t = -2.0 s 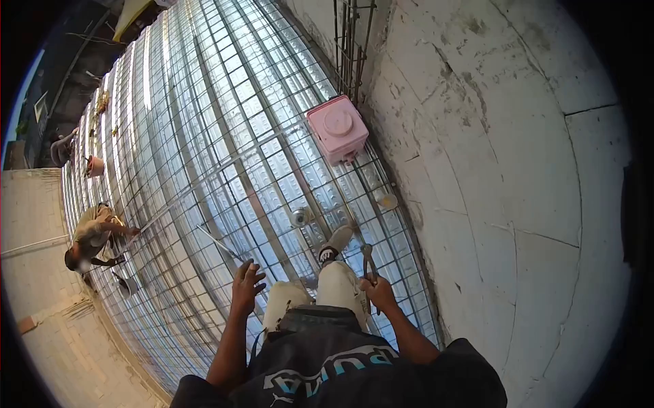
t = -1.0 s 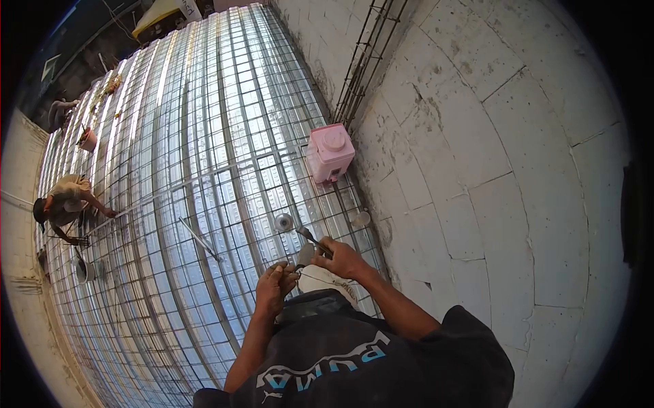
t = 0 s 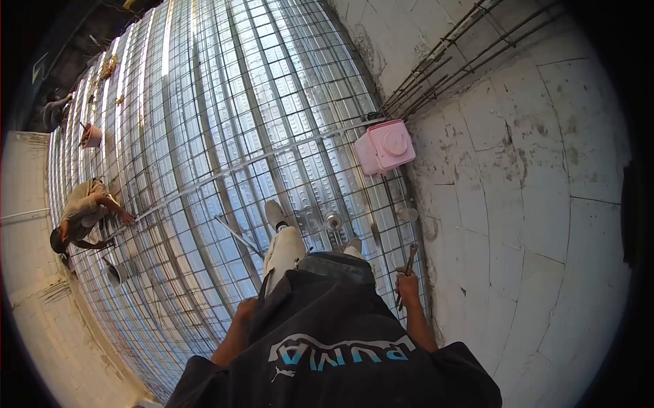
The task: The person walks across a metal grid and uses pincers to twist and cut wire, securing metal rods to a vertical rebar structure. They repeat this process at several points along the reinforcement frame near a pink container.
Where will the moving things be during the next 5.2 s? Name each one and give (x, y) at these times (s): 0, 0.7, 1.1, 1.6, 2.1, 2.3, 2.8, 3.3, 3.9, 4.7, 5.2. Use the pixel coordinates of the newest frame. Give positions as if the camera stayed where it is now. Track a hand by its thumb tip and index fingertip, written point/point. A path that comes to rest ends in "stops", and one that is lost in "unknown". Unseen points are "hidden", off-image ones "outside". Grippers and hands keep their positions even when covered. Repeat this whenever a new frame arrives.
steel pincers: (408, 270) (366, 247) (380, 180) (399, 112) (371, 99) (333, 83) (304, 80) (329, 90) (363, 77) (428, 68) (438, 65)
left hand: (254, 293)/(253, 293) (228, 171)/(231, 175) (269, 106)/(266, 113) (391, 78)/(386, 90) (397, 36)/(398, 38) (420, 49)/(426, 54) (428, 62)/(437, 70) (424, 67)/(429, 65) (432, 45)/(428, 64) (440, 51)/(439, 64) (440, 45)/(440, 60)
right hand: (399, 274)/(396, 270) (353, 245)/(353, 240) (366, 180)/(364, 177) (386, 107)/(382, 107) (363, 88)/(363, 90) (330, 73)/(331, 76) (305, 70)/(304, 72) (328, 79)/(328, 81) (368, 69)/(368, 72) (426, 62)/(431, 69) (438, 57)/(437, 61)

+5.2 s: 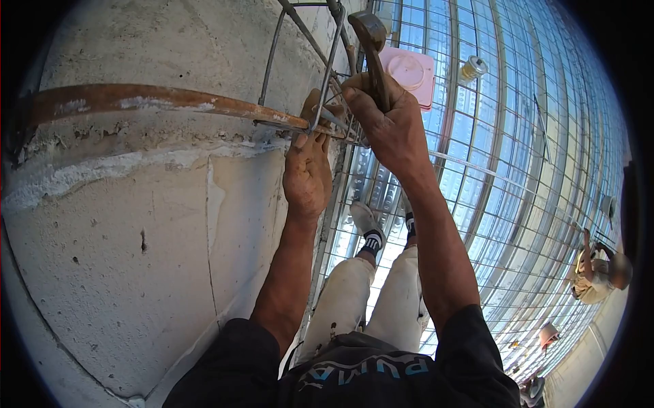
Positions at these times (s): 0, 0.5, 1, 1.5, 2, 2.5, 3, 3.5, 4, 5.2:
steel pincers: (375, 71) (385, 70) (363, 86) (387, 124) (356, 180) (381, 87) (402, 137) (392, 151) (401, 146) (372, 189)
left hand: (297, 137)/(319, 104) (284, 134)/(317, 96) (260, 130)/(321, 97) (290, 135)/(329, 108) (304, 128)/(323, 103) (309, 131)/(324, 107) (311, 136)/(332, 114) (310, 132)/(330, 110) (309, 131)/(334, 118) (304, 135)/(327, 110)
right hand: (351, 93)/(349, 95) (362, 84)/(367, 82) (336, 105)/(333, 105) (338, 147)/(335, 124) (324, 189)/(335, 174) (345, 114)/(353, 120) (394, 167)/(405, 142) (427, 191)/(417, 179) (441, 176)/(422, 168) (394, 243)/(382, 226)

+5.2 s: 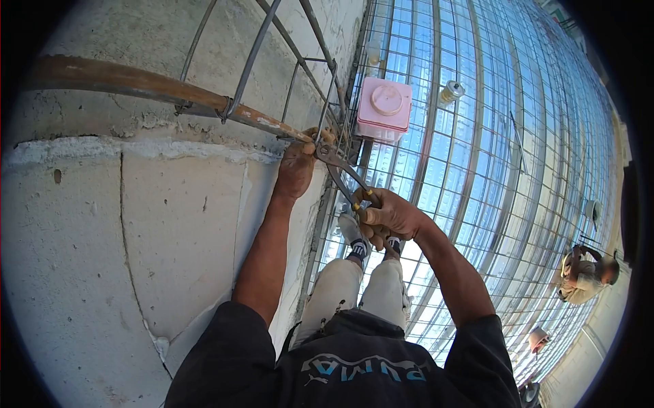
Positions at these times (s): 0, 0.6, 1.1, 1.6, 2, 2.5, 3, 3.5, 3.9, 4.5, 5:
steel pincers: (349, 184) (350, 183) (348, 185) (343, 183) (343, 185) (328, 177) (342, 189) (330, 187) (324, 181) (328, 181) (345, 215)
thin tie wire: hidden hidden hidden hidden (365, 267) (390, 257) (413, 247) (299, 171) (319, 156) hidden hidden
left hand: (308, 149)/(322, 133) (298, 142)/(319, 130) (301, 143)/(318, 129) (301, 145)/(317, 129) (314, 165)/(330, 159) (335, 152)/(342, 171) (345, 155)/(350, 178) (350, 164)/(340, 181) (337, 157)/(331, 173) (335, 167)/(322, 161) (343, 200)/(341, 204)
right hand: (363, 214)/(358, 211) (366, 195)/(354, 216) (355, 223)/(356, 209) (370, 189)/(350, 217) (349, 206)/(363, 226) (344, 214)/(350, 197) (361, 226)/(355, 240) (339, 222)/(339, 220) (350, 237)/(338, 224) (356, 190)/(333, 192) (356, 205)/(353, 210)

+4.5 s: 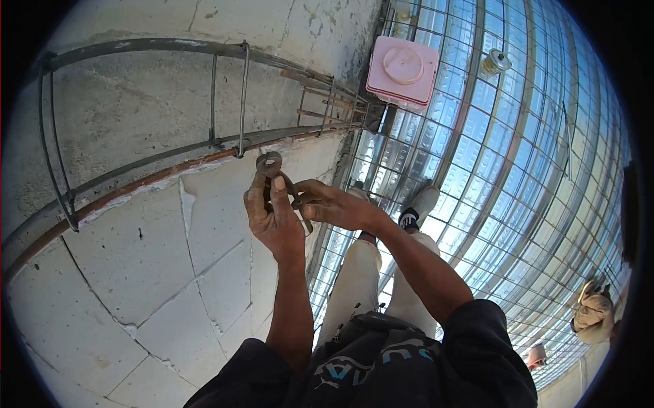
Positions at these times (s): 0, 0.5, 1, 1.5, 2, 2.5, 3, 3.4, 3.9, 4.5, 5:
steel pincers: (278, 189) (338, 201) (387, 194) (450, 157) (447, 149) stops
thin tie wire: hidden hidden (377, 188) (390, 164) (401, 143) (375, 136) (363, 131) (361, 132) (401, 136) (367, 135) (389, 129)
left hand: (276, 179)/(266, 168) (338, 184)/(338, 186) (368, 171)/(367, 173) (392, 167)/(390, 169) (397, 136)/(402, 137) (358, 136)/(356, 132) (352, 130)/(351, 130) (353, 136)/(353, 133) (360, 137)/(360, 136) (360, 135)/(360, 136) (363, 132)/(366, 132)
right hand: (303, 208)/(297, 194) (350, 192)/(350, 195) (395, 179)/(392, 185) (455, 150)/(454, 156) (405, 144)/(402, 146) (385, 124)/(384, 123) (371, 122)/(368, 121) (366, 122)/(366, 121) (370, 130)/(367, 127) (372, 133)/(369, 129) (366, 143)/(363, 141)

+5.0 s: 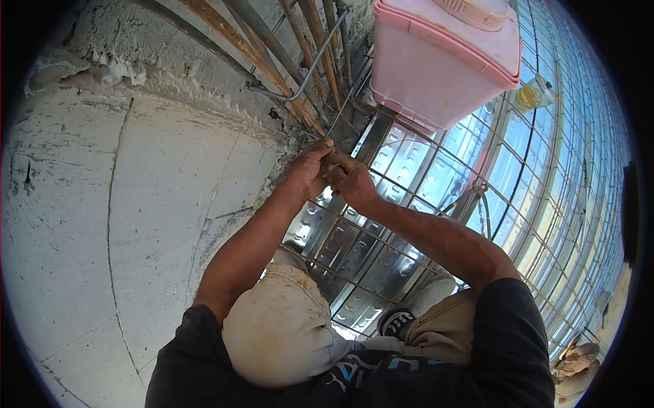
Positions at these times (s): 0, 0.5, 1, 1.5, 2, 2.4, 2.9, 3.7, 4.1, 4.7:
steel pincers: (471, 205) (471, 205) (471, 205) (471, 205) (468, 202) (460, 203) (428, 201) (389, 198) (359, 182) (352, 194)
thin tie wire: (383, 146) (371, 65) (328, 143) (327, 168) (362, 187) (330, 181) (336, 191) (345, 192) hidden hidden
left hand: (329, 141)/(333, 146) (333, 136)/(338, 139) (320, 143)/(328, 149) (333, 150)/(330, 154) (336, 156)/(321, 160) (327, 153)/(318, 155) (322, 145)/(323, 147) (328, 156)/(327, 155) (331, 160)/(325, 157) (333, 150)/(338, 163)
right hand: (330, 165)/(324, 162) (344, 151)/(339, 143) (338, 139)/(336, 140) (327, 170)/(317, 190) (470, 175)/(481, 174) (466, 193)/(467, 198) (414, 184)/(425, 186) (382, 204)/(378, 188) (354, 191)/(348, 172) (334, 188)/(336, 194)

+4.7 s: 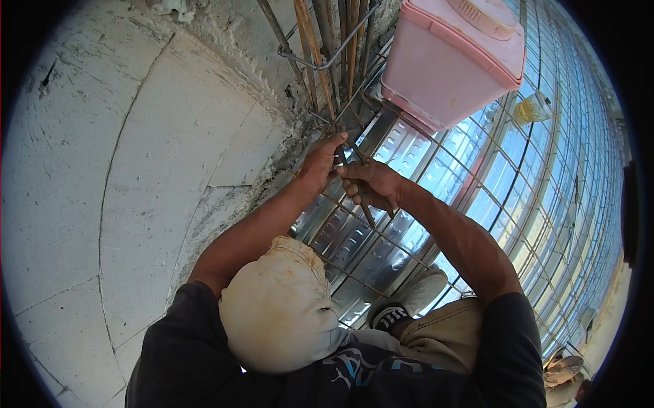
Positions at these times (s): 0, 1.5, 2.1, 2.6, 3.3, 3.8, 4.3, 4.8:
steel pincers: (358, 175) (380, 158) (365, 162) (370, 159) (372, 161) (370, 166) (367, 162) (378, 157)
left hand: (344, 132)/(347, 145) (426, 176)/(423, 203) (339, 150)/(347, 159) (351, 176)/(360, 204) (366, 133)/(376, 151) (359, 130)/(365, 145) (361, 123)/(365, 140) (369, 123)/(370, 138)
right hand: (341, 167)/(342, 175) (389, 181)/(402, 161) (367, 176)/(368, 190) (385, 148)/(377, 191) (373, 182)/(381, 173) (363, 194)/(374, 189) (367, 181)/(373, 195) (380, 177)/(390, 178)

